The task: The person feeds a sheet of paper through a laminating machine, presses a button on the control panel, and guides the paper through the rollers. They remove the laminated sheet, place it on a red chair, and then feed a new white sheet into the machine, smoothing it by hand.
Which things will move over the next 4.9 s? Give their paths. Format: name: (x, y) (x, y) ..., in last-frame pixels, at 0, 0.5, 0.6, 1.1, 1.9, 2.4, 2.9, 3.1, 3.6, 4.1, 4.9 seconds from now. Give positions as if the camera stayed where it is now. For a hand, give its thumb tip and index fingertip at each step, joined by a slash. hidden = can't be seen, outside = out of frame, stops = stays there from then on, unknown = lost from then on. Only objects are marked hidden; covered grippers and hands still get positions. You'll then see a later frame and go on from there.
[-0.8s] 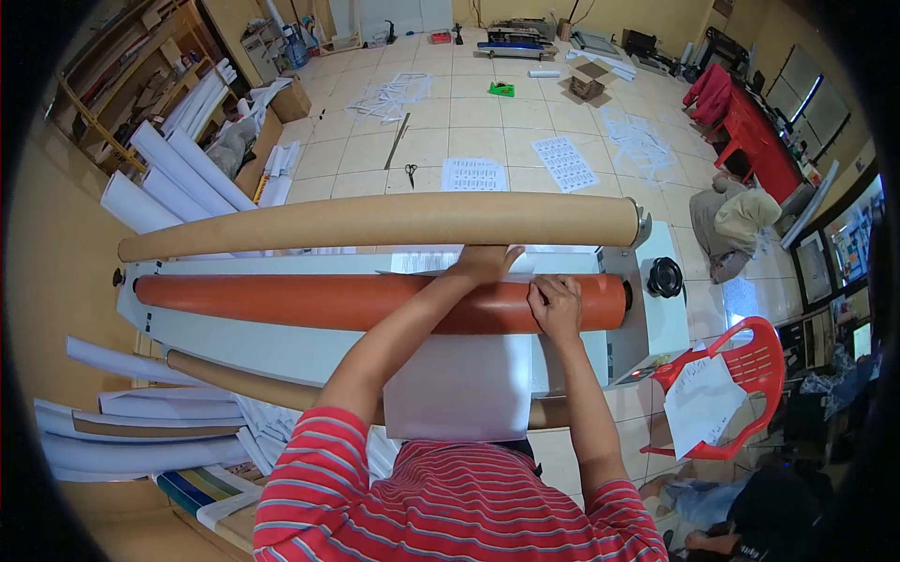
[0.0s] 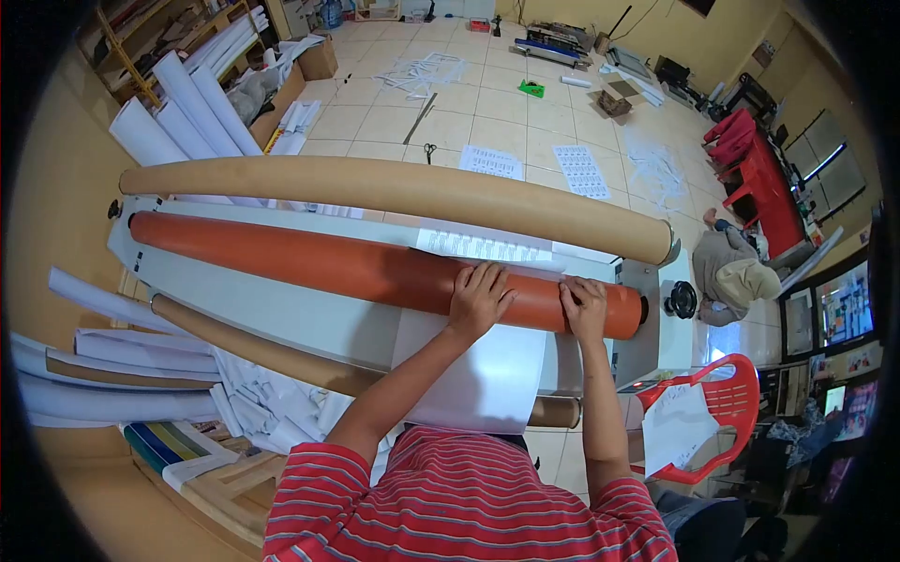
left hand: (513, 294)/(506, 270) (510, 291)/(503, 277) (509, 291)/(503, 278) (508, 291)/(501, 265) (510, 292)/(502, 270) (511, 292)/(503, 268) (473, 274)/(470, 261) (449, 271)/(445, 259) (442, 276)/(439, 262) stops
right hand: (566, 287)/(568, 283) (484, 258)/(483, 248) (476, 258)/(477, 251) (475, 238)/(480, 237) (524, 284)/(527, 275) (527, 283)/(530, 277) (528, 285)/(530, 279) (528, 284)/(530, 279) (526, 286)/(528, 278) (459, 262)/(460, 249) (458, 233)/(462, 226)

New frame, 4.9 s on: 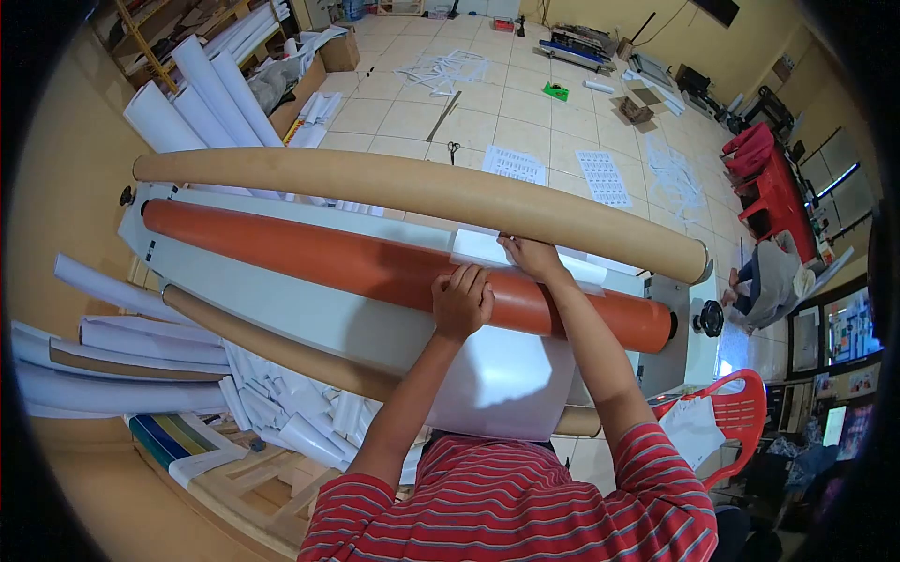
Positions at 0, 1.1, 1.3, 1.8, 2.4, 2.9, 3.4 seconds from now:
white paper sheet with laminating film: (506, 364) (508, 356) (510, 358) (511, 359) (518, 359) (523, 360) (526, 365)
left hand: (486, 285)/(485, 271) (488, 281)/(484, 270) (489, 280)/(485, 269) (490, 282)/(486, 268) (490, 283)/(488, 268) (490, 284)/(489, 269) (520, 287)/(516, 275)
right hand: (502, 242)/(505, 235) (517, 238)/(518, 219) (529, 242)/(530, 223) (548, 247)/(551, 228) (564, 239)/(567, 220) (549, 293)/(550, 283) (550, 294)/(550, 287)

